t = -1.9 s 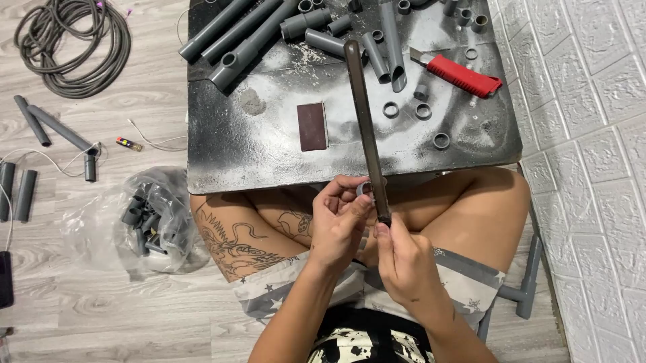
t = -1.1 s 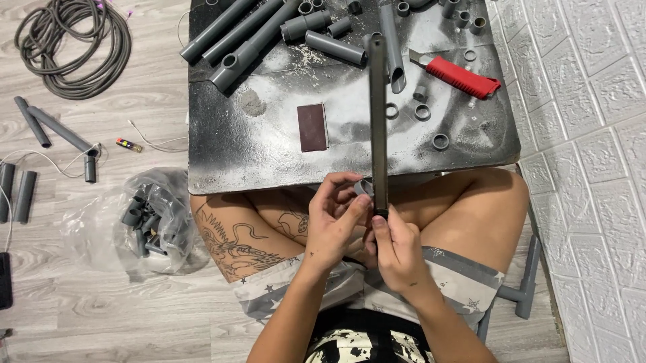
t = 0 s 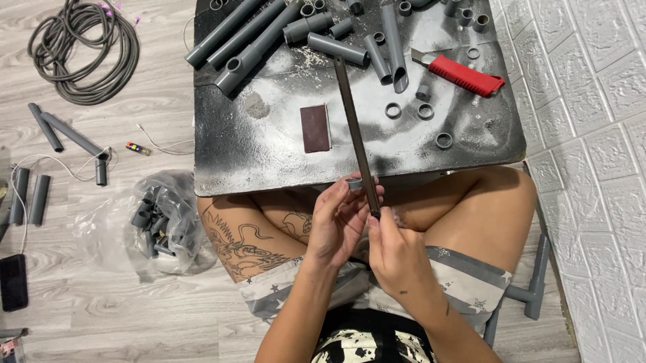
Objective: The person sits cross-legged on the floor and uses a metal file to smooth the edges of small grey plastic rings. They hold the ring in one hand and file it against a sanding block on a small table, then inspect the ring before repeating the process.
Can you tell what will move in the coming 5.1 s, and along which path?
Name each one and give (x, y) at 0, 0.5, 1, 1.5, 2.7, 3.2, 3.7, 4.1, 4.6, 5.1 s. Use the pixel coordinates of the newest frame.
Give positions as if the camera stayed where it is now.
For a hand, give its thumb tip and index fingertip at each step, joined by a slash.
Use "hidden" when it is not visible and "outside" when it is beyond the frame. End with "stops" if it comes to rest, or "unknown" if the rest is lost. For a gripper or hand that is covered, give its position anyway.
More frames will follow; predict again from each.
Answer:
long flat metal file blade: (357, 139) (351, 144) (347, 147) (344, 149) (325, 173) (317, 188) (317, 186) (326, 173) (324, 199) (406, 163)
small grey plastic ring: (355, 184) (352, 181) (347, 177) (345, 178) (314, 167) (293, 160) (296, 162) (318, 168) (288, 159) (359, 164)
left hand: (345, 185)/(364, 174) (346, 187)/(361, 170) (345, 181)/(356, 172) (344, 183)/(356, 169) (310, 173)/(319, 163) (287, 163)/(297, 151) (292, 165)/(303, 155) (313, 175)/(326, 163) (279, 165)/(290, 150) (372, 173)/(358, 148)
right hand: (372, 227)/(373, 225) (370, 229)/(369, 226) (368, 232)/(367, 227) (369, 229)/(368, 225) (356, 244)/(353, 244) (354, 254)/(351, 256) (355, 253)/(351, 254) (359, 245)/(356, 243) (367, 260)/(362, 263) (415, 237)/(408, 237)

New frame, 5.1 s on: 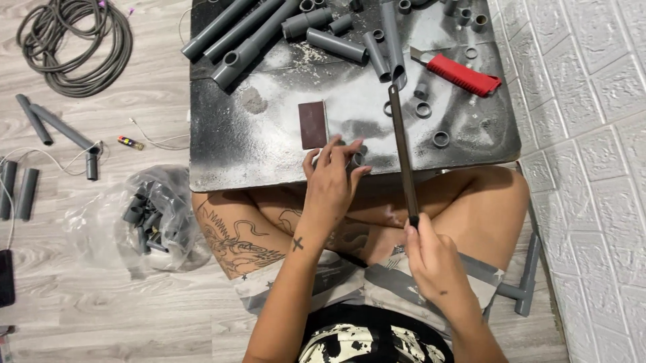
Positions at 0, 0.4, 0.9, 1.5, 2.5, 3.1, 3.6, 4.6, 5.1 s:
long flat metal file blade: (404, 158) (379, 153) (356, 133) (354, 135) (364, 139) (371, 153) (371, 156) (369, 149) (371, 150)
left hand: (369, 167)/(355, 142) (365, 175)/(353, 155) (358, 168)/(358, 167) (356, 166)/(357, 165) (364, 173)/(365, 170) stops
right hand: (412, 232)/(404, 233) (394, 219)/(392, 224) (373, 200)/(378, 196) (375, 201)/(381, 191) (374, 204)/(383, 196) (379, 217)/(387, 208) (377, 210)/(384, 202) (372, 203)/(369, 208) (372, 205)/(373, 201)

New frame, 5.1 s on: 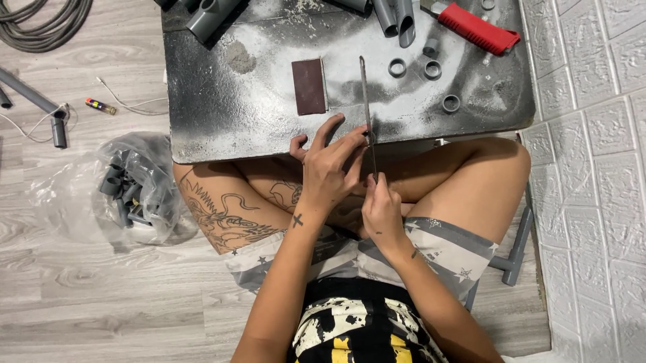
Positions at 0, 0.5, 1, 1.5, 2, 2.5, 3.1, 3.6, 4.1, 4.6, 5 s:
long flat metal file blade: (368, 121) (371, 121) (376, 121) (375, 122) (376, 139) (376, 153) (376, 154) (377, 167) (378, 175) (379, 175) (419, 134)
small grey plastic ring: (368, 137) (368, 136) (371, 138) (367, 139) (364, 140) (359, 140) (364, 136) (363, 135) (365, 137) (364, 136) (353, 134)
left hand: (365, 145)/(367, 143) (365, 144)/(367, 142) (368, 145)/(371, 145) (363, 146)/(365, 146) (360, 148)/(361, 147) (357, 147)/(358, 147) (362, 144)/(365, 143) (361, 143)/(363, 144) (363, 147)/(365, 148) (364, 147)/(366, 147) (352, 144)/(353, 127)
right hand: (369, 181)/(368, 176) (371, 182)/(371, 173) (373, 178)/(372, 169) (372, 179)/(374, 166) (372, 188)/(372, 176) (367, 198)/(366, 185) (369, 198)/(364, 197) (374, 220)/(369, 226) (378, 228)/(375, 231) (382, 229)/(378, 226) (404, 215)/(391, 207)

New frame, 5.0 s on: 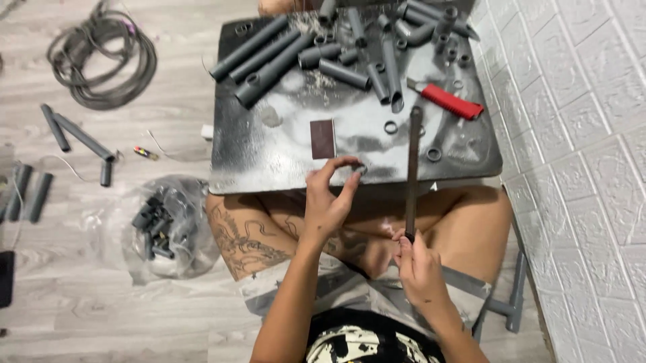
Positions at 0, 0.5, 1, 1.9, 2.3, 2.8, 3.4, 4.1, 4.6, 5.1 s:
long flat metal file blade: (413, 174) (351, 151) (343, 147) (353, 138) (345, 146) (327, 162) stops
small grey plastic ring: (358, 169) (365, 204) (360, 205) (359, 203) (350, 194) (328, 186) (329, 186) (326, 184) stops
left hand: (358, 177)/(359, 164) (366, 216)/(369, 192) (362, 216)/(370, 194) (357, 214)/(368, 182) (351, 201)/(359, 182) (324, 188)/(337, 177) (326, 189)/(336, 165) (322, 190)/(332, 168) stops
right hand: (404, 243)/(393, 236) (384, 235)/(383, 232) (378, 238)/(372, 231) (371, 237)/(372, 216) (363, 237)/(363, 225) (353, 242)/(354, 240) (354, 243)/(354, 236) (353, 241)/(353, 223) (351, 240)/(353, 220) (348, 244)/(348, 226)

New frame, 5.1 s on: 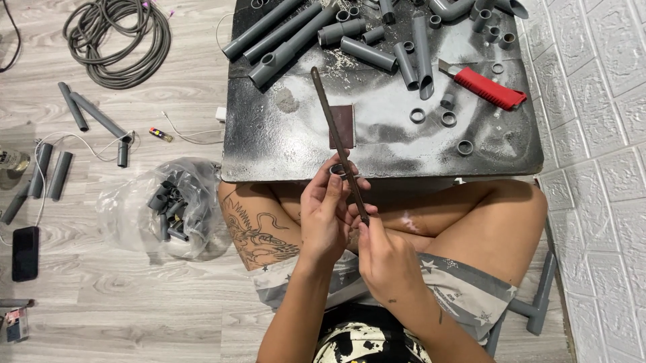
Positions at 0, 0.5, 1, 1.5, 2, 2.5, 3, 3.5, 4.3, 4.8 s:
long flat metal file blade: (340, 147) (339, 153) (343, 155) (417, 134) (396, 150) (385, 147) (395, 143) (389, 139) (384, 140) (382, 141)
small grey plastic ring: (338, 169) (338, 170) (341, 170) (362, 172) (379, 172) (379, 178) (392, 172) stops
left hand: (334, 175)/(345, 155) (334, 171)/(344, 155) (337, 170)/(350, 157) (368, 178)/(370, 172) (387, 172)/(385, 166) (381, 187)/(384, 164) (396, 178)/(393, 160) (389, 174)/(392, 171) (388, 172)/(387, 169) (348, 165)/(358, 158)
right hand: (363, 234)/(364, 216) (361, 237)/(363, 230) (362, 236)/(366, 230) (422, 224)/(413, 216) (405, 209)/(396, 212) (401, 215)/(390, 218) (405, 204)/(404, 206) (397, 203)/(403, 200) (400, 200)/(402, 200) (405, 198)/(402, 206)

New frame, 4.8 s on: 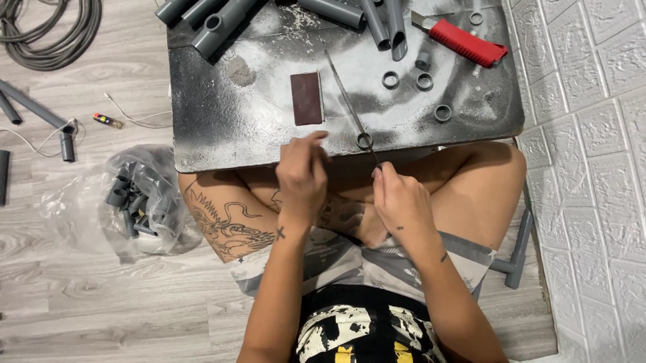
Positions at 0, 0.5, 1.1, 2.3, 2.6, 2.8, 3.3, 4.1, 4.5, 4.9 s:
long flat metal file blade: (352, 111) (357, 107) (363, 115) (381, 115) (379, 118) (380, 117) (381, 116) (385, 121) (392, 124) (396, 130)
small grey plastic ring: (364, 141) (370, 139) (371, 145) (377, 150) stops
left hand: (317, 143)/(327, 134) (366, 150)/(365, 135) (369, 149)/(370, 145) (371, 152)/(374, 140) (369, 150)/(373, 141) (370, 148)/(374, 137) stops
right hand: (381, 173)/(379, 180) (383, 171)/(382, 178) (377, 183)/(383, 183) (378, 175)/(377, 184) (377, 173)/(379, 186) (375, 173)/(378, 186) (376, 172)/(380, 187) (373, 173)/(375, 181) (373, 174)/(375, 193) (374, 174)/(376, 195)

